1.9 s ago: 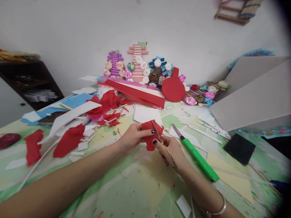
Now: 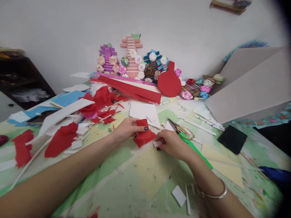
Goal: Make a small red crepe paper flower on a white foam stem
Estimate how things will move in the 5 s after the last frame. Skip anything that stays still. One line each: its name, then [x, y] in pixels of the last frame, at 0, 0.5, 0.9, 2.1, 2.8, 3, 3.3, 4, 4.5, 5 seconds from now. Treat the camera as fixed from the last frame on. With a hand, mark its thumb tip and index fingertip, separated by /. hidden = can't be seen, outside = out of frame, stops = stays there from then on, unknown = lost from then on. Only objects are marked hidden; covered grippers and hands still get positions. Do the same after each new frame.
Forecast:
red crepe paper rectangle: [142, 125] [149, 145] [151, 147] [152, 140] [152, 140] [152, 141] [153, 141] [152, 143] [152, 143] [151, 155]
small white foam rectangle: [157, 144] [151, 134] [153, 133] [153, 130] [153, 129] [153, 129] [153, 129] [153, 131] [153, 131] [154, 145]
left hand: [148, 128]/[147, 127] [156, 142]/[155, 140] [156, 143]/[157, 140] [154, 132]/[152, 130] [154, 131]/[153, 131] [154, 131]/[152, 132] [154, 130]/[153, 131] [153, 131]/[152, 133] [153, 131]/[151, 133] [153, 144]/[152, 146]
right hand: [162, 144]/[157, 143] [152, 137]/[151, 132] [154, 136]/[152, 131] [156, 131]/[155, 129] [156, 130]/[156, 129] [156, 130]/[156, 129] [156, 130]/[156, 129] [164, 121]/[161, 126] [161, 128]/[159, 126] [155, 143]/[152, 138]

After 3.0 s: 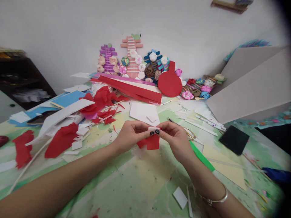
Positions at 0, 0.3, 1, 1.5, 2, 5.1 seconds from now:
red crepe paper rectangle: [153, 142] [153, 142] [153, 144] [152, 144] [151, 156] [153, 171]
small white foam rectangle: [154, 130] [154, 130] [153, 131] [154, 131] [155, 146] [153, 136]
left hand: [155, 132]/[153, 133] [155, 131]/[153, 132] [153, 132]/[152, 133] [153, 132]/[152, 134] [154, 145]/[152, 147] [154, 137]/[152, 135]
right hand: [156, 131]/[157, 130] [157, 131]/[157, 130] [164, 122]/[162, 127] [161, 128]/[160, 127] [156, 144]/[153, 139] unknown

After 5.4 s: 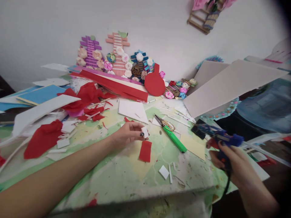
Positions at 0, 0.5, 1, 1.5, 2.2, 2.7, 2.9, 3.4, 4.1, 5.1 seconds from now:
small white foam rectangle: [145, 132] [147, 135] [148, 137] [148, 135] [148, 135] [149, 137] [150, 139] [150, 140] [149, 137] [150, 141]
blue hot glue gun: hidden [184, 151] [177, 153] [183, 155] [186, 158] [180, 159] [178, 161] [177, 159] [180, 162] [175, 163]
left hand: [145, 135]/[147, 131] [147, 141]/[148, 133] [148, 143]/[149, 135] [149, 141]/[147, 134] [149, 141]/[147, 134] [150, 144]/[147, 136] [149, 146]/[147, 138] [149, 148]/[148, 140] [148, 145]/[146, 137] [150, 149]/[148, 140]

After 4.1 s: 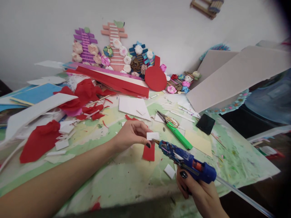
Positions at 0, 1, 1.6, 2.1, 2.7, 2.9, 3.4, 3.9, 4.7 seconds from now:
blue hot glue gun: [188, 161] [182, 162] [184, 160] [189, 159] [181, 161] [179, 161] stops
right hand: [179, 170]/[182, 183] [174, 172]/[175, 179] [177, 168]/[178, 175] [180, 166]/[183, 180] unknown

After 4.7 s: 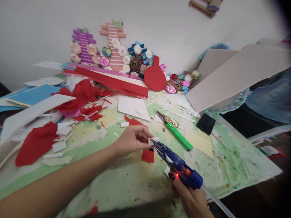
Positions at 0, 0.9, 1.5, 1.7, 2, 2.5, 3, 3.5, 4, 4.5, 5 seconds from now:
red crepe paper rectangle: [148, 155] [148, 155] [148, 155] [148, 155] [148, 155] [148, 155] [148, 155] [148, 155] [148, 155] [150, 149] [149, 146]
small white foam rectangle: [153, 141] [153, 140] [153, 140] [153, 140] [153, 138] [152, 135] [151, 134] [154, 135] [154, 135] [166, 126] [154, 129]
blue hot glue gun: [179, 165] [186, 166] [189, 166] [188, 166] [190, 171] [254, 150] [233, 143] [236, 149] stops
left hand: [154, 149]/[151, 140] [154, 149]/[151, 139] [154, 149]/[151, 139] [154, 149]/[151, 140] [154, 147]/[150, 139] [153, 143]/[148, 135] [152, 142]/[147, 134] [155, 143]/[150, 134] [156, 144]/[151, 135] [156, 172]/[153, 156] [162, 182]/[158, 159]
right hand: [169, 171]/[171, 179] [178, 171]/[174, 179] [180, 175]/[181, 186] [180, 176]/[182, 187] [181, 180]/[180, 186] [242, 155]/[250, 159] [234, 144]/[237, 148] [157, 145]/[156, 134] [154, 140]/[156, 132] [166, 129]/[166, 126] [158, 134]/[153, 127]

